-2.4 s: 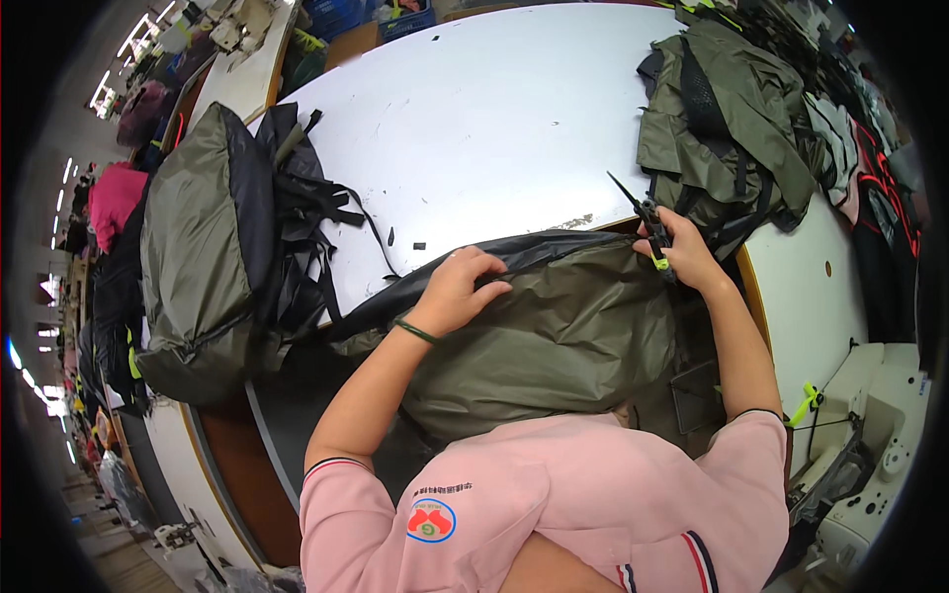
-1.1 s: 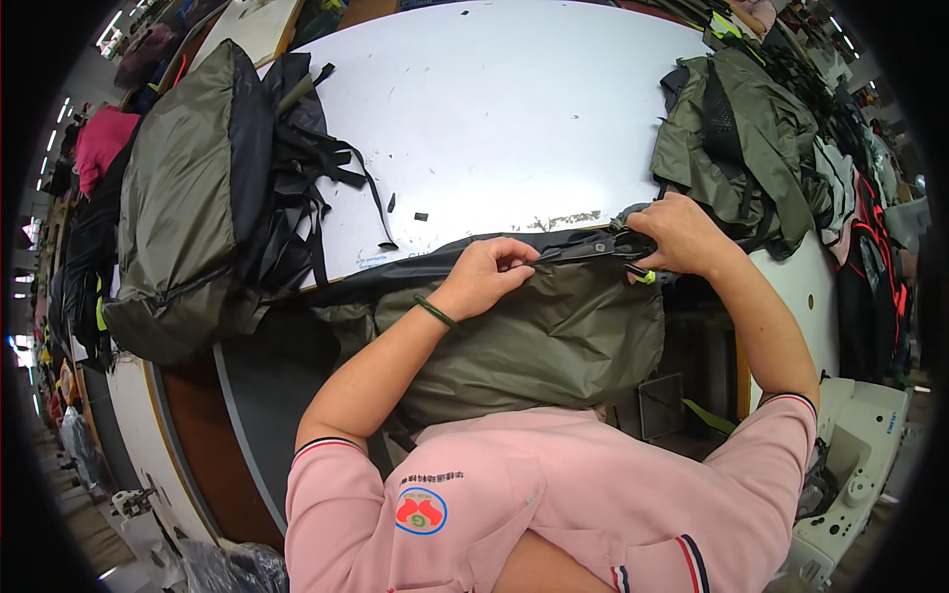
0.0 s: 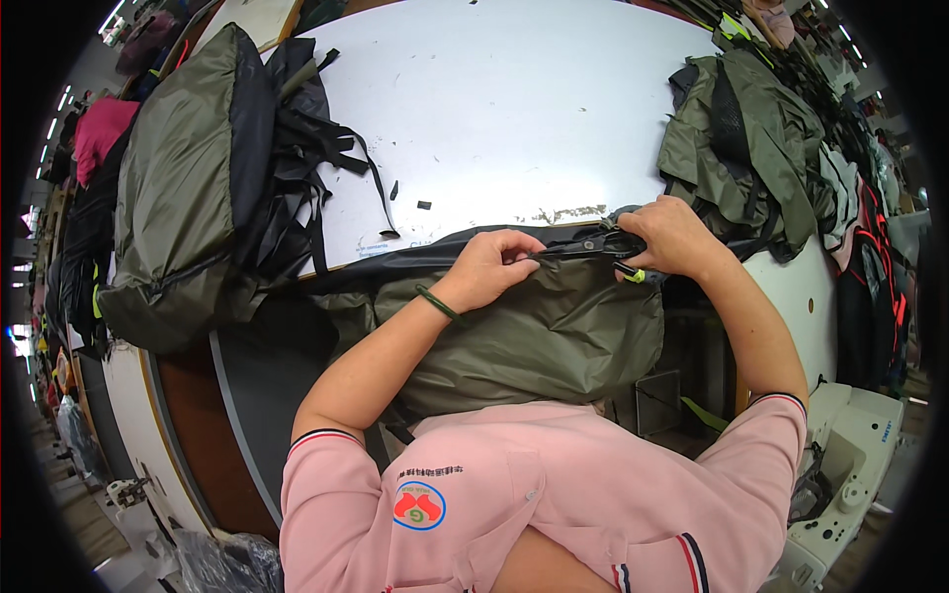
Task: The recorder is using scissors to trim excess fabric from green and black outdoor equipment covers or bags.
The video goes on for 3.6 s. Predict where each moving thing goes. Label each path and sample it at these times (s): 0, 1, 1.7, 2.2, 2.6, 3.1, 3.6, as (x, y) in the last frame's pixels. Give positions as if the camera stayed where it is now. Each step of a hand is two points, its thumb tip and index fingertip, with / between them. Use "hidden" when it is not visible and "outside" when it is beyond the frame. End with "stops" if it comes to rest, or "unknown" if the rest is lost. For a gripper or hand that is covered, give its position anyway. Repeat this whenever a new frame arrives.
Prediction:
black scissors with neon yellow tie: (593, 246) (601, 242) (592, 248) (680, 241) (655, 223) (502, 270) (452, 287)
olive green and black backpack: (512, 323) (514, 321) (511, 319) (525, 312) (507, 315) (489, 332) (496, 334)
left hand: (531, 268)/(538, 255) (536, 254)/(529, 255) (533, 246)/(528, 252) (425, 305)/(417, 284) (382, 310)/(371, 311) (403, 324)/(394, 311) (402, 322)/(394, 307)
right hand: (622, 270)/(638, 235) (632, 263)/(646, 238) (624, 262)/(636, 240) (693, 251)/(700, 237) (673, 245)/(675, 227) (529, 301)/(550, 256) (484, 314)/(495, 268)

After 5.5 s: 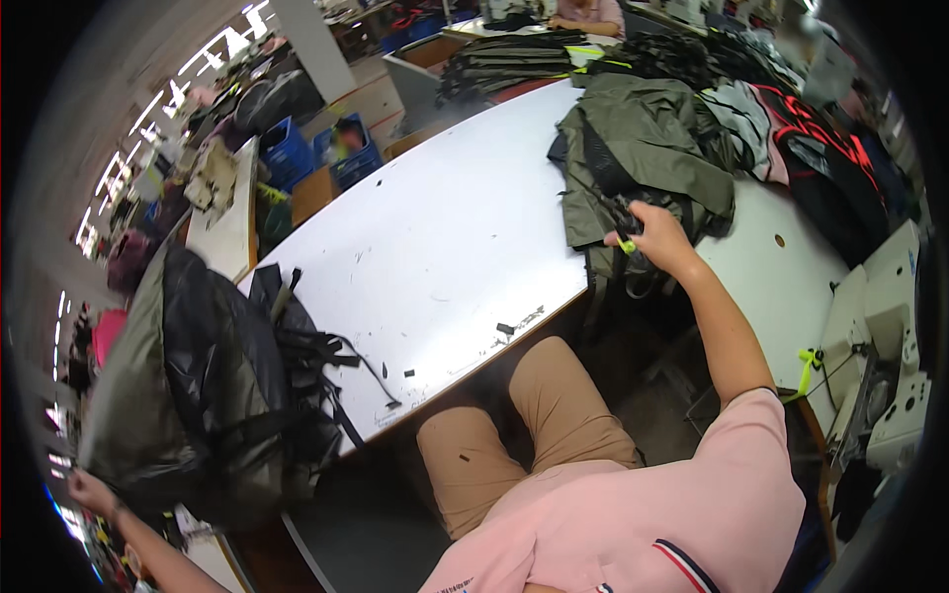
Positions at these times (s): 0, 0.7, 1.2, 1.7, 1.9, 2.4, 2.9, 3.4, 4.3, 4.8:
black scissors with neon yellow tie: (624, 222) (647, 189) (692, 328) (678, 302) (644, 361) (596, 335) (647, 275) (611, 303) (641, 337) (635, 341)
olive green and black backpack: (641, 160) (651, 159) (587, 289) (478, 363) (495, 397) (513, 402) (475, 415) (496, 417) (507, 428) (508, 429)
right hand: (618, 233)/(642, 221) (653, 197)/(660, 187) (640, 384)/(648, 358) (668, 336)/(674, 317) (657, 390)/(644, 373) (596, 358)/(598, 337) (629, 307)/(640, 285) (604, 338)/(613, 318) (640, 375)/(650, 336) (662, 363)/(667, 316)

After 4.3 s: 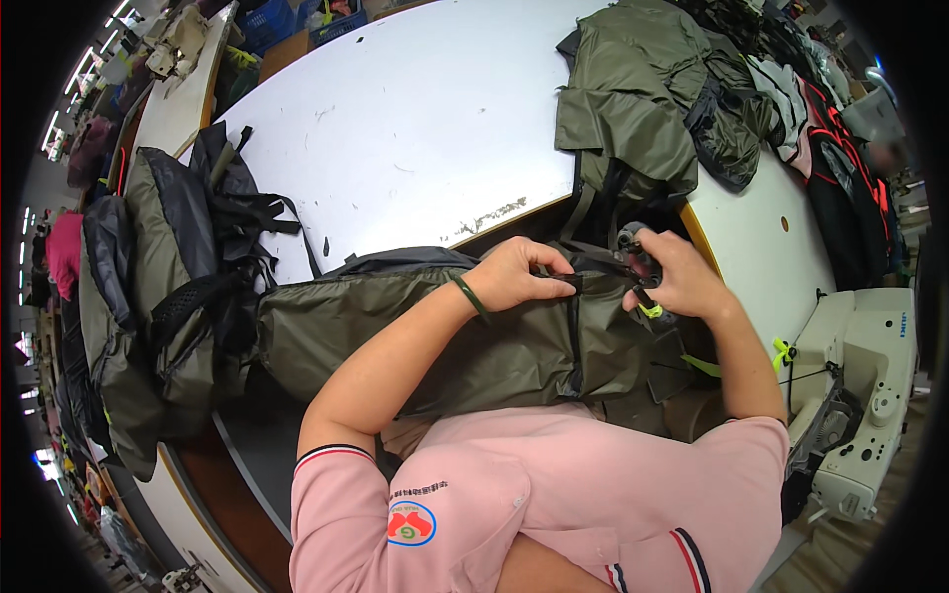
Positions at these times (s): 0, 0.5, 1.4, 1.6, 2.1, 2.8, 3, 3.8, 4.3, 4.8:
black scissors with neon yellow tie: (633, 262) (624, 265) (611, 243) (582, 236) (434, 255) (435, 265) (413, 270) (415, 274) stops
olive green and black backpack: (460, 334) (461, 335) (449, 327) (438, 330) (415, 339) (408, 343) (404, 344) (400, 346) (398, 348) hidden
left hand: (571, 296)/(567, 285) (573, 295)/(569, 287) (369, 296)/(356, 269) (351, 316)/(347, 291) stops
right hand: (623, 304)/(642, 264) (649, 298)/(666, 248) (609, 268)/(617, 253) (585, 270)/(605, 240) (456, 289)/(472, 240) (452, 295)/(468, 251) (444, 299)/(457, 252) (436, 307)/(456, 259) (431, 313)/(452, 262) (430, 313)/(454, 265)

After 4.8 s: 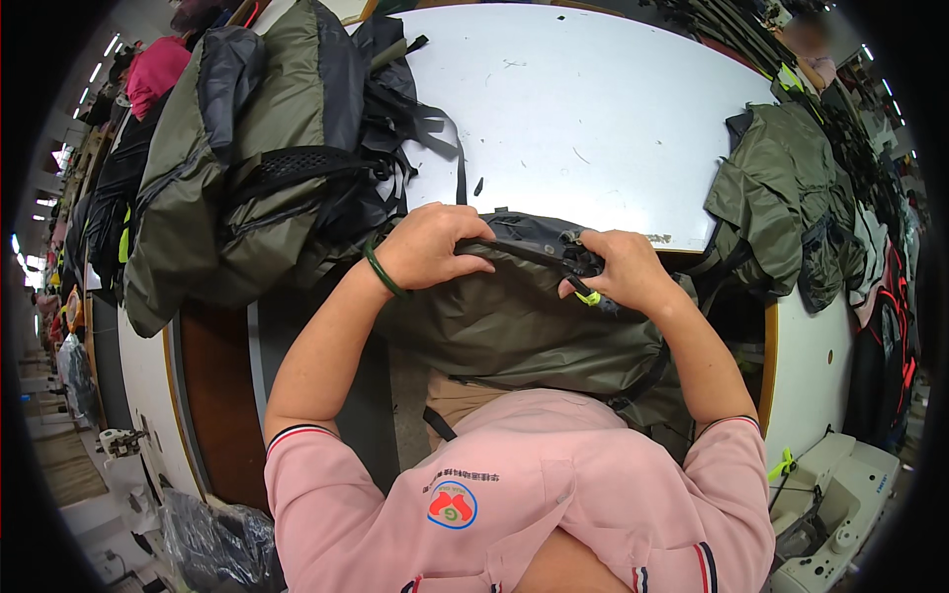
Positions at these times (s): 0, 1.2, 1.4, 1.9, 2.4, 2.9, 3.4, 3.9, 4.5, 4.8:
black scissors with neon yellow tie: (558, 258) (584, 296) (580, 290) (567, 276) (565, 273) (564, 273) (558, 271) (550, 267) (543, 269) (582, 269)
right hand: (562, 296)/(598, 263) (588, 318)/(604, 300) (584, 325)/(611, 298) (580, 312)/(613, 277) (576, 307)/(611, 275) (574, 305)/(609, 275) (569, 305)/(605, 275) (558, 305)/(595, 274) (549, 307)/(583, 275) (572, 297)/(599, 287)

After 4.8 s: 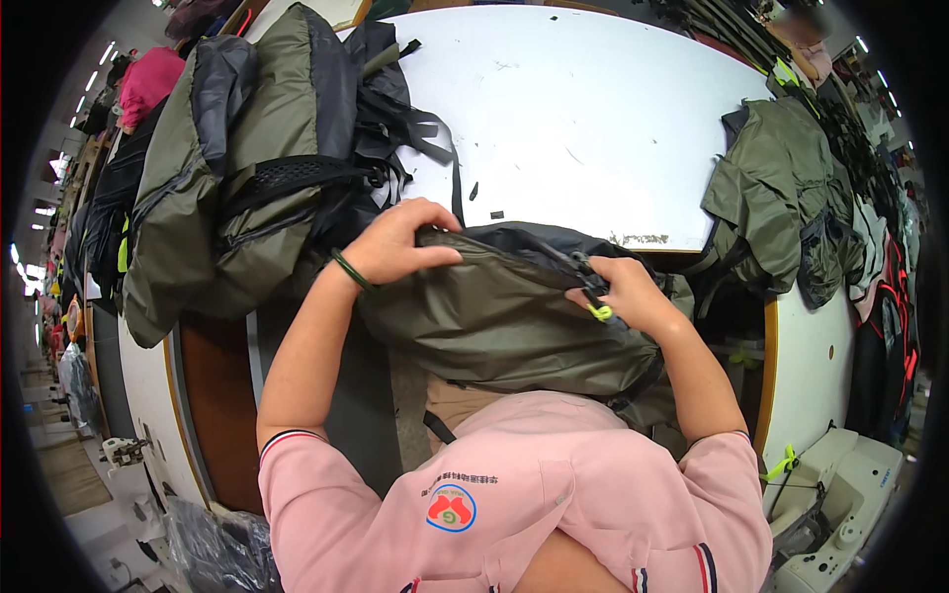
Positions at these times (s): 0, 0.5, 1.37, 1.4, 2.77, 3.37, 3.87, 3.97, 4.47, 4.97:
black scissors with neon yellow tie: (580, 271) (576, 267) (552, 264) (551, 261) hidden (671, 412) (735, 347) (736, 340) stops
olive green and black backpack: (519, 316) (506, 328) (515, 333) (515, 333) (682, 195) (585, 325) (605, 350) stops
left hand: (454, 261)/(456, 233) (448, 274)/(455, 255) (475, 289)/(482, 274) (475, 289)/(482, 275) (183, 229)/(213, 208) (666, 288)/(683, 254) (681, 319)/(698, 302) (681, 322)/(698, 305) (679, 329)/(695, 313) (682, 334)/(695, 323)
right hand: (570, 300)/(597, 289) (569, 305)/(606, 279) (563, 306)/(605, 268) (562, 305)/(604, 265) unknown

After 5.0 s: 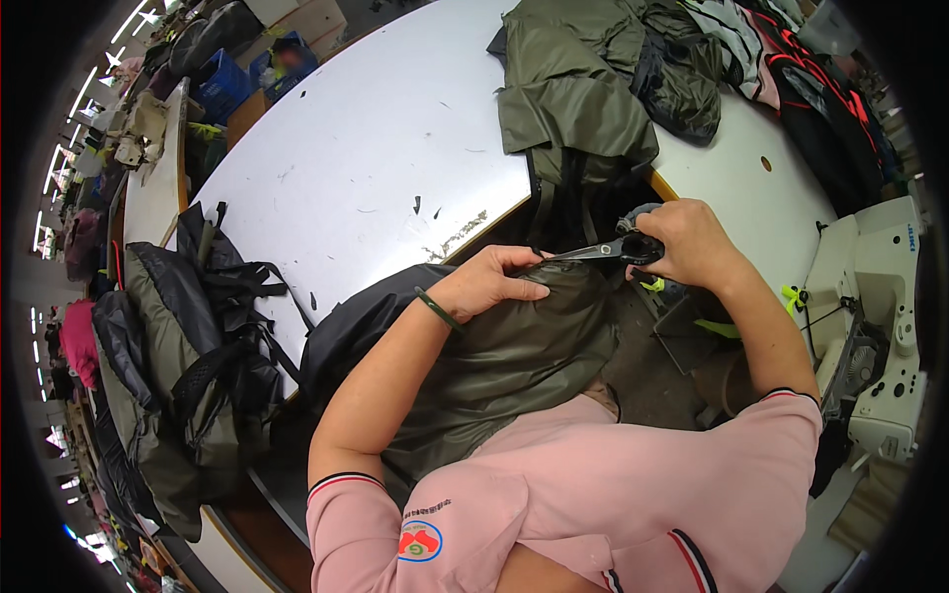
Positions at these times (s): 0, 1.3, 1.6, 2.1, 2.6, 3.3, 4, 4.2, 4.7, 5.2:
black scissors with neon yellow tie: (612, 249) (611, 249) (584, 236) (609, 242) (555, 258) (561, 260) (542, 267) (544, 264) (539, 269) (569, 238)
left hand: (546, 294)/(560, 270) (549, 301)/(567, 265) (532, 299)/(521, 260) (481, 314)/(478, 303) (484, 319)/(484, 315) (487, 317)/(485, 314) (490, 318)/(489, 314) (490, 318)/(491, 313) (493, 318)/(491, 313) (460, 333)/(446, 316)
right hand: (636, 269)/(658, 236) (626, 282)/(650, 245) (577, 268)/(588, 256) (600, 270)/(617, 254) (588, 272)/(595, 225) (597, 275)/(609, 232) (578, 283)/(591, 235) (581, 279)/(592, 233) (574, 282)/(584, 237) (591, 251)/(593, 227)

